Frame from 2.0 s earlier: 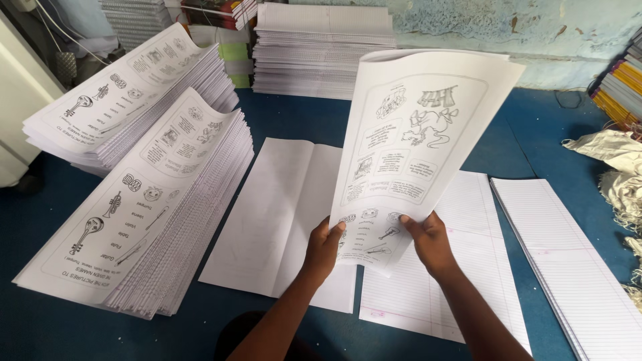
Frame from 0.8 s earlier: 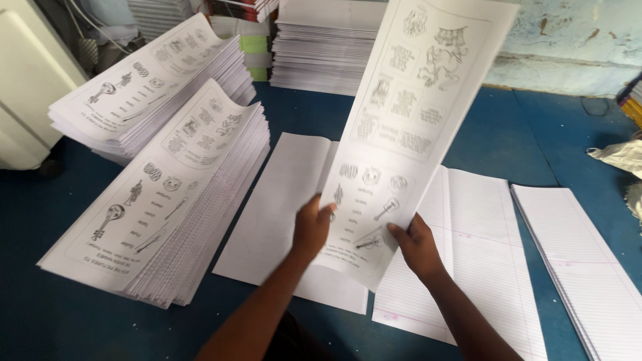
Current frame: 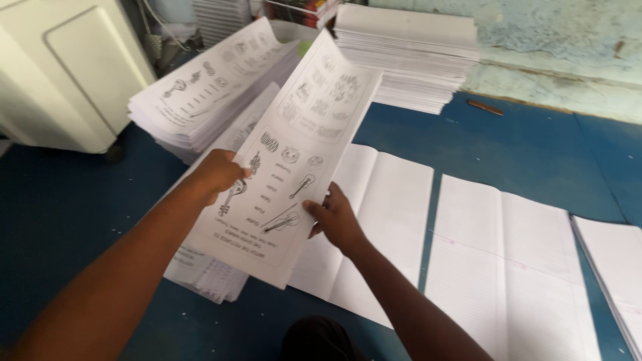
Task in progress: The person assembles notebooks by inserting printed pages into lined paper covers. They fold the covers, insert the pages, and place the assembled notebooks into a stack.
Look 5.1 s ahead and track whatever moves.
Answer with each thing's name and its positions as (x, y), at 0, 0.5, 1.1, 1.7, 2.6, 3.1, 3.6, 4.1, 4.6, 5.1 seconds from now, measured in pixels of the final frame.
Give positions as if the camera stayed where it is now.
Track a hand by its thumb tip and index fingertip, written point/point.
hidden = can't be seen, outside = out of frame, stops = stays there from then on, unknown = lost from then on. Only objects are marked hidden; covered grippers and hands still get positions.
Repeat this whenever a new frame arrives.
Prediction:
folded printed booklet: (293, 160) (270, 200) (289, 186) (279, 179) (174, 147) stops
lined sheet with centre fold: (505, 266) (505, 266) (505, 266) (505, 266) (505, 266) (505, 266) (443, 213) (435, 214) (432, 218) (424, 222)
left hand: (250, 173)/(250, 169) (224, 206)/(222, 201) (242, 206)/(232, 200) (228, 201)/(208, 186) (376, 222)/(372, 203) (383, 283)/(375, 268) (376, 291)/(380, 281) (376, 297)/(376, 281) (367, 291)/(363, 278) (361, 264)/(365, 284)
right hand: (307, 202)/(313, 187) (278, 229)/(288, 212) (297, 224)/(323, 197) (285, 215)/(312, 192) (394, 247)/(403, 232) (420, 295)/(431, 288) (394, 289)/(397, 294) (388, 288)/(385, 296) (388, 293)/(389, 302) (382, 291)/(388, 298)

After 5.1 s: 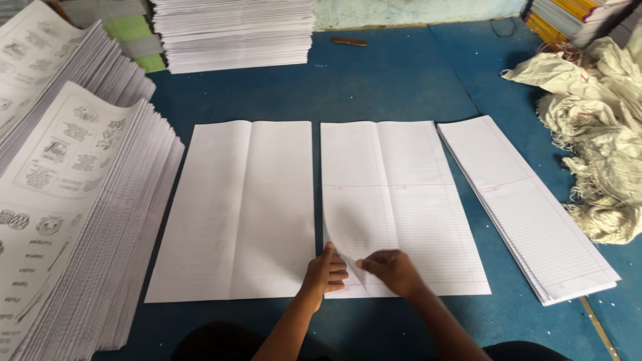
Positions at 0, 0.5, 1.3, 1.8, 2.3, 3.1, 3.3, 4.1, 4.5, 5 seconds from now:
folded bundle of lined pages: (512, 194) (512, 194) (505, 208) (520, 210) (468, 174) (404, 209) (402, 209) (390, 201) stops
lined sheet with centre fold: (391, 199) (385, 204) (370, 216) (372, 212) (381, 210) (346, 208) (344, 209) (336, 205) stops
left hand: (331, 243)/(340, 260) (326, 262)/(328, 277) (297, 281)/(294, 300) (301, 277)/(300, 295) (316, 267)/(316, 284) (319, 268)/(324, 281) (316, 268)/(319, 282) (309, 264)/(314, 277) stops
right hand: (360, 263)/(366, 266) (474, 233)/(479, 233) (539, 279)/(573, 273) (569, 246)/(570, 247) (485, 240)/(490, 247) (403, 259)/(431, 248) (419, 248)/(455, 241) (407, 238)/(431, 252) (390, 248)/(426, 248) (402, 234)/(408, 243)

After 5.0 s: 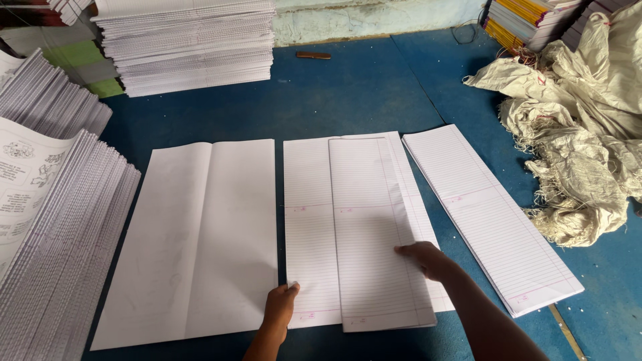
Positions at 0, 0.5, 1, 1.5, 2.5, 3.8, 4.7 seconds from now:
folded bundle of lined pages: (373, 221) (399, 212) (401, 215) (397, 216) (401, 221) hidden hidden
lined sheet with centre fold: (321, 221) (339, 219) (341, 222) (337, 220) (362, 217) (383, 220) (383, 218)
left hand: (299, 282)/(303, 296) (302, 281)/(305, 290) (301, 283)/(306, 292) (301, 282)/(306, 292) (389, 274)/(387, 274) (355, 268)/(359, 269) (360, 275)/(357, 274)
right hand: (391, 245)/(398, 253) (424, 225)/(428, 226) (426, 229)/(431, 231) (423, 232)/(428, 230) (416, 236)/(418, 232) (410, 234)/(413, 239) (404, 241)/(411, 249)

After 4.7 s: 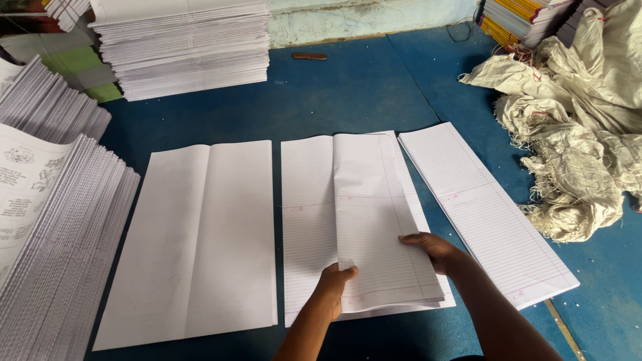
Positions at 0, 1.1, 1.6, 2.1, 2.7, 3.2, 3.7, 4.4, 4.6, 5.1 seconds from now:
lined sheet with centre fold: (377, 213) (323, 191) (286, 224) (288, 230) (288, 230) (287, 231) stops
printed sheet with blank reverse: (198, 236) (198, 236) (198, 236) (198, 236) (184, 252) (183, 251) (180, 241) (186, 235) stops
left hand: (356, 268)/(354, 268) (241, 251)/(245, 251) (194, 306)/(166, 302) (196, 307)/(167, 304) (176, 306)/(161, 296) (187, 307)/(176, 318) (246, 288)/(222, 310) (254, 291)/(229, 308) (239, 282)/(222, 301) (255, 293)/(229, 281)
right hand: (398, 234)/(406, 242) (348, 220)/(350, 210) (314, 249)/(317, 240) (316, 260)/(319, 253) (316, 261)/(321, 253) (315, 262)/(320, 254) (308, 267)/(332, 240) (241, 278)/(244, 288) (246, 279)/(249, 285) (234, 275)/(255, 279)

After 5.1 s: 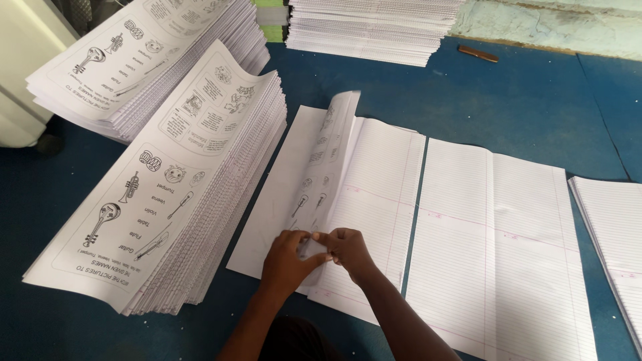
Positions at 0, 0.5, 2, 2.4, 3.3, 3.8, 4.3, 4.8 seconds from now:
printed sheet with blank reverse: (326, 186) (328, 185) (373, 209) (369, 210) (382, 209) (377, 207) (375, 201) (397, 150)
left hand: (330, 259)/(308, 237) (326, 251)/(309, 238) (326, 233)/(320, 230) (329, 232)/(328, 244) (349, 242)/(355, 248) (346, 229)/(357, 231) (339, 212)/(349, 214) (365, 165)/(367, 156)
right hand: (315, 234)/(331, 246) (322, 229)/(328, 245) (392, 274)/(393, 283) (391, 273)/(402, 267) (408, 222)/(405, 222) (395, 218)/(400, 206) (399, 220)/(400, 203) (438, 210)/(446, 196)

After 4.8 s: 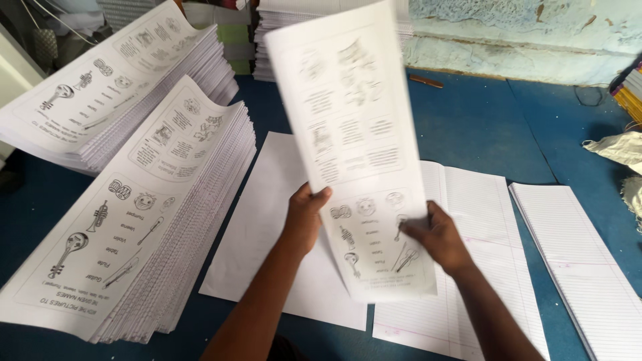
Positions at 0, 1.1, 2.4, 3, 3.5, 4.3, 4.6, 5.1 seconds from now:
printed sheet with blank reverse: (359, 172) (364, 120) (418, 128) (409, 167) (411, 157) (413, 157) (377, 137) (257, 152)
left hand: (330, 189)/(333, 180) (326, 148)/(332, 135) (362, 159)/(369, 155) (348, 194)/(352, 187) (344, 197)/(349, 194) (345, 214)/(349, 209) (312, 187)/(317, 184) (210, 172)/(209, 169)
right hand: (403, 226)/(409, 213) (423, 240)/(422, 231) (430, 167)/(443, 149) (414, 197)/(420, 182) (411, 195)/(412, 186) (397, 225)/(397, 218) (373, 206)/(381, 194) (270, 186)/(277, 171)

